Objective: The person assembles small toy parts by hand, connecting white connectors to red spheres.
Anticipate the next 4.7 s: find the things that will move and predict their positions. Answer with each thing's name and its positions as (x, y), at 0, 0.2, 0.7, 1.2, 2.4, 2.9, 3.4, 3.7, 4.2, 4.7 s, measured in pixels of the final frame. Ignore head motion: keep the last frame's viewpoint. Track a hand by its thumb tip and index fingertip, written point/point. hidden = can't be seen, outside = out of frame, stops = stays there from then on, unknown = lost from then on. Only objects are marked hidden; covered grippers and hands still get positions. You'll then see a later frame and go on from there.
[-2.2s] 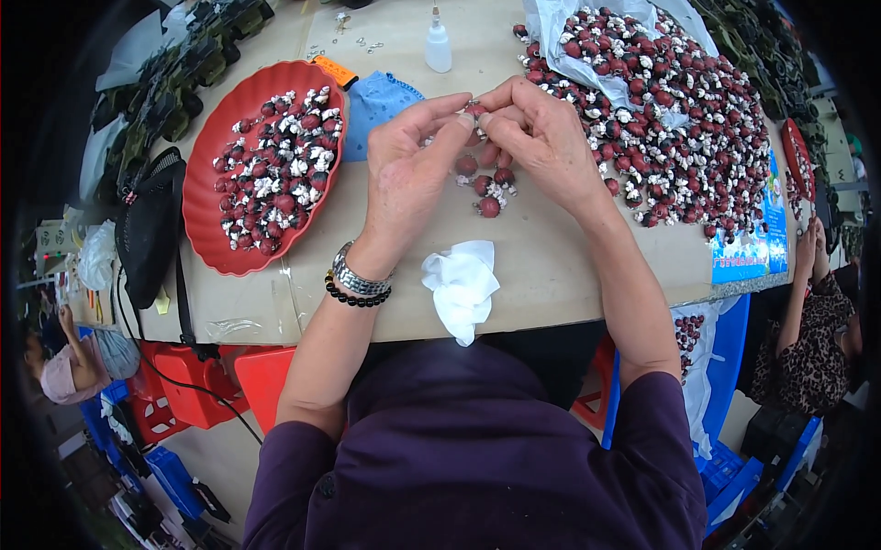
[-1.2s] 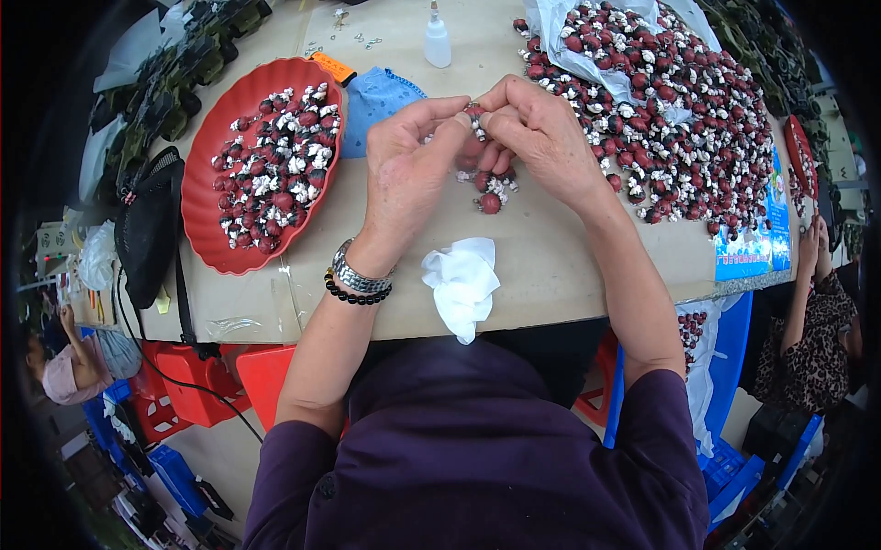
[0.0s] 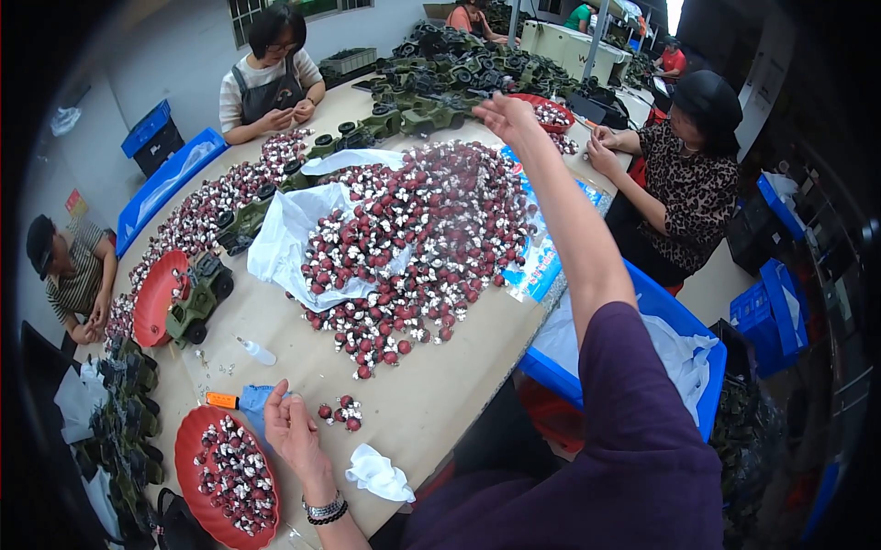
red-headed toy figurine: (325, 412) (325, 412) (325, 412) (307, 387) (302, 393) (309, 398) (311, 400) (312, 402) (313, 402) (303, 401)
left hand: (295, 398)/(284, 383) (293, 405)/(283, 392) (259, 397)/(270, 389) (274, 391)/(286, 386) (294, 390)/(311, 390) (297, 390)/(316, 394) (300, 391)/(318, 397) (300, 391)/(317, 398) (299, 391)/(316, 396) (287, 392)/(306, 389)
right hand: (489, 99)/(479, 102) (433, 152)/(430, 145) (323, 380)/(313, 367) (319, 394)/(307, 378) (311, 392)/(286, 369) (313, 386)/(286, 372) (316, 387)/(288, 372) (316, 387)/(288, 372) (315, 386)/(287, 372) (310, 393)/(289, 388)

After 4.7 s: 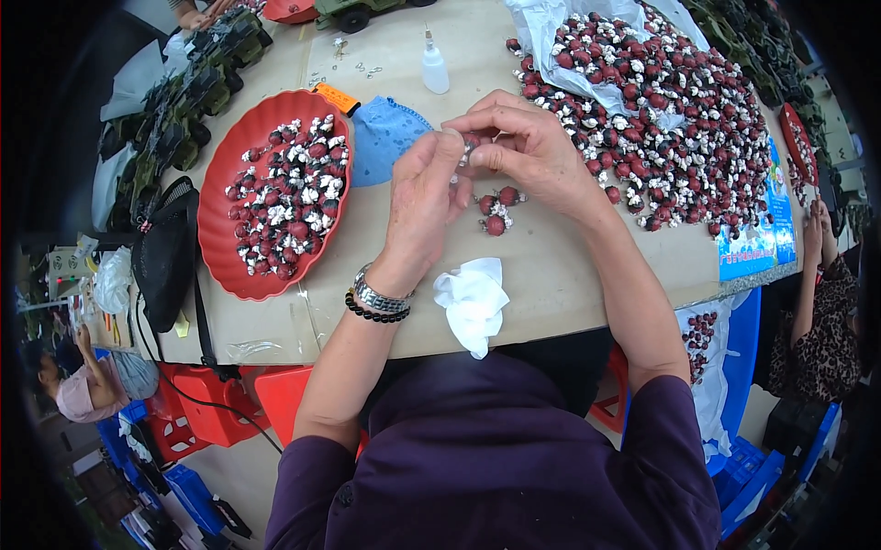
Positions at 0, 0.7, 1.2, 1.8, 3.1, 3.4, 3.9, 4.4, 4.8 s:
red-headed toy figurine: (465, 154) (471, 137) (474, 130) hidden hidden hidden hidden hidden hidden
red-headed toy figurine: (509, 197) (509, 197) (509, 197) (509, 197) hidden (443, 182) (447, 186) (451, 189) (455, 191)
red-headed toy figurine: hidden hidden hidden hidden (484, 127) (467, 126) (471, 136) (470, 143) (468, 149)
left hand: (452, 130)/(471, 145) (492, 155)/(479, 113) (492, 152)/(472, 115) (511, 177)/(505, 153) (448, 119)/(468, 127) (445, 122)/(466, 134) (450, 127)/(470, 145) (446, 126)/(487, 134) (443, 134)/(487, 134)
right hand: (475, 153)/(454, 128) (474, 147)/(488, 132) (483, 137)/(487, 120) outside (484, 145)/(484, 115) (461, 148)/(467, 112) (463, 162)/(471, 122) (469, 158)/(477, 116) (469, 162)/(473, 125)

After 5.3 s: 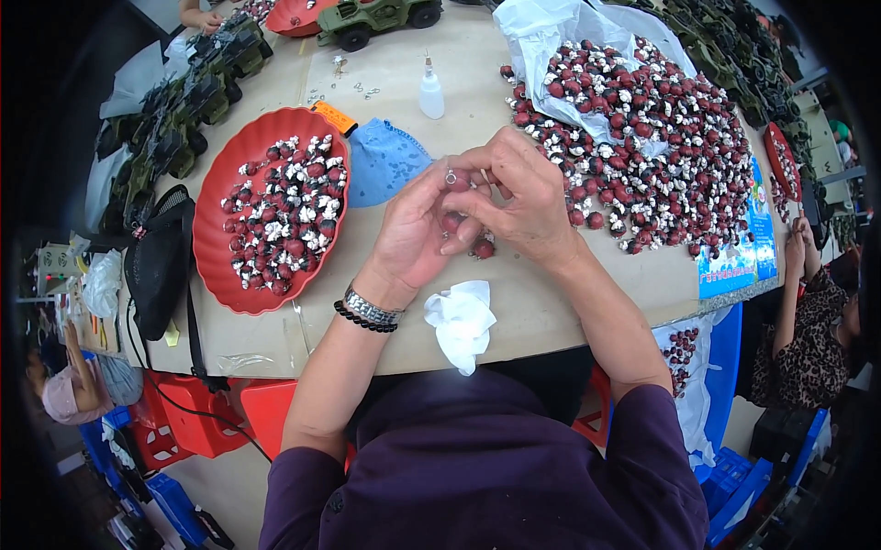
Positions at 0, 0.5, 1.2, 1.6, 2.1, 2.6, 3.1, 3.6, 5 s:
red-headed toy figurine: (452, 221) (408, 187) (427, 205) (443, 216) (443, 217) (443, 218) (444, 224) hidden (441, 219)
red-headed toy figurine: (457, 180) (394, 146) (425, 170) hidden hidden hidden hidden hidden hidden
red-headed toy figurine: (474, 229) (474, 229) (483, 157) (478, 164) (471, 165) (465, 166) (465, 172) hidden hidden
red-headed toy figurine: (483, 247) (483, 247) (483, 247) (483, 247) (483, 247) (483, 247) (483, 247) hidden (488, 155)
left hand: (436, 162)/(479, 169) (375, 132)/(430, 126) (401, 144)/(456, 143) (458, 162)/(472, 168) (457, 160)/(474, 162) (447, 155)/(477, 170) (449, 155)/(480, 177) (501, 217)/(491, 206) (455, 160)/(465, 158)
right hand: (453, 196)/(462, 164) (467, 214)/(475, 182) (482, 147)/(472, 145) (488, 146)/(474, 149) (472, 177)/(462, 153) (464, 185)/(466, 149) (465, 185)/(463, 154) (536, 132)/(519, 106) (495, 161)/(478, 143)

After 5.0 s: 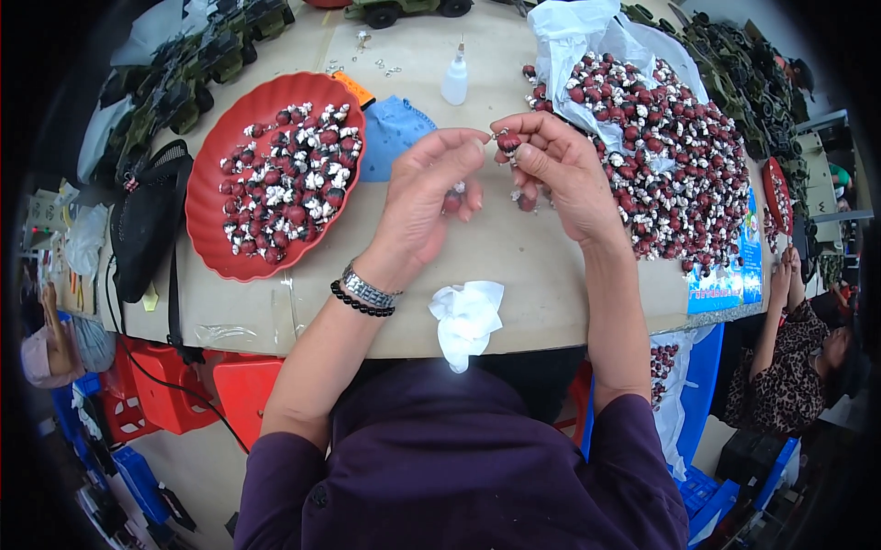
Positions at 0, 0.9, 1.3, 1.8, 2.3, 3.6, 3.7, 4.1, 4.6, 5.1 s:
red-headed toy figurine: (508, 144) (498, 152) (504, 151) (542, 190) (518, 139) (497, 162) (496, 162) (491, 169) (488, 165) (476, 161)
left hand: (475, 145)/(482, 145) (480, 146)/(494, 149) (475, 152)/(482, 162) (481, 120)/(499, 130) (467, 142)/(479, 148) (484, 159)/(501, 173) (484, 157)/(502, 171) (477, 149)/(494, 169) (466, 144)/(501, 173) (461, 142)/(492, 165)
right hand: (513, 152)/(498, 133) (487, 165)/(506, 134) (489, 161)/(499, 138) (545, 193)/(545, 162) (526, 154)/(515, 125) (513, 154)/(493, 143) (512, 154)/(494, 145) (503, 150)/(502, 152) (506, 141)/(500, 150) (563, 144)/(576, 152)

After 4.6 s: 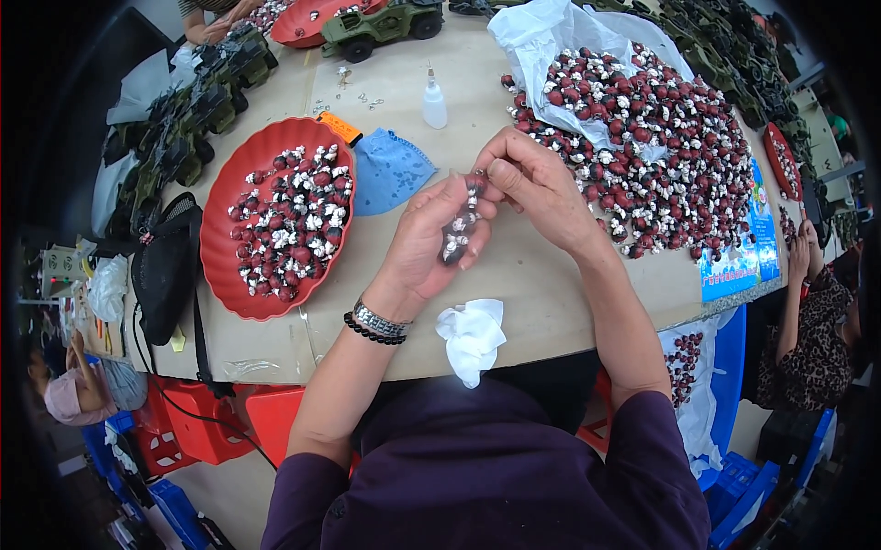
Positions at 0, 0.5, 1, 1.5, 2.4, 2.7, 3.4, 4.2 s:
red-headed toy figurine: hidden hidden (519, 180) (479, 185) (468, 187) (461, 188) hidden hidden
red-headed toy figurine: hidden hidden hidden hidden hidden hidden (512, 186) (481, 178)
left hand: (449, 170)/(488, 192) (444, 169)/(478, 186) (445, 176)/(462, 194) (466, 180)/(477, 193) (446, 173)/(491, 189) (441, 174)/(485, 192) (436, 172)/(465, 179) (459, 173)/(474, 181)
right hand: (486, 161)/(484, 170) (547, 152)/(562, 158) (527, 193)/(523, 172) (487, 192)/(471, 169) (472, 210)/(475, 167) (504, 169)/(509, 145) (521, 202)/(513, 174) (492, 180)/(476, 157)

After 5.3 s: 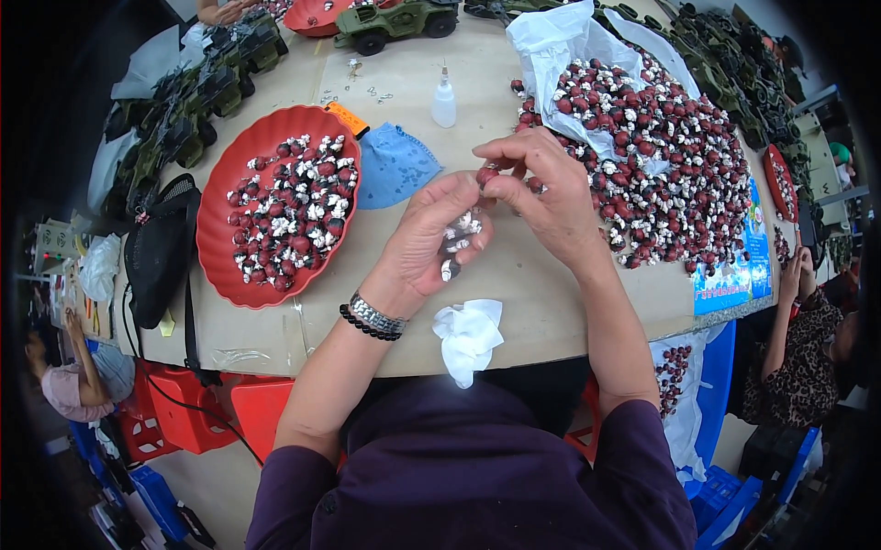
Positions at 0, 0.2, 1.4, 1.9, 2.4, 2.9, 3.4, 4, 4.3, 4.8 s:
red-headed toy figurine: (487, 177) (483, 182) (322, 124) hidden hidden hidden hidden hidden hidden hidden
red-headed toy figurine: hidden hidden (526, 193) (528, 193) (513, 187) (490, 182) (485, 184) (489, 183) (484, 185) (485, 193)
left hand: (470, 177)/(490, 188) (463, 170)/(492, 187) (339, 128)/(322, 118) (312, 136)/(288, 123) (462, 173)/(459, 157) (481, 184)/(490, 179) (477, 179)/(486, 183) (480, 185)/(488, 176) (477, 183)/(478, 182) (478, 185)/(477, 186)
right hand: (492, 185)/(485, 154) (486, 196)/(484, 164) (519, 204)/(534, 179) (535, 206)/(540, 188) (525, 195)/(524, 184) (491, 198)/(487, 169) (492, 199)/(485, 168) (494, 201)/(477, 169) (495, 190)/(473, 171) (492, 184)/(475, 177)

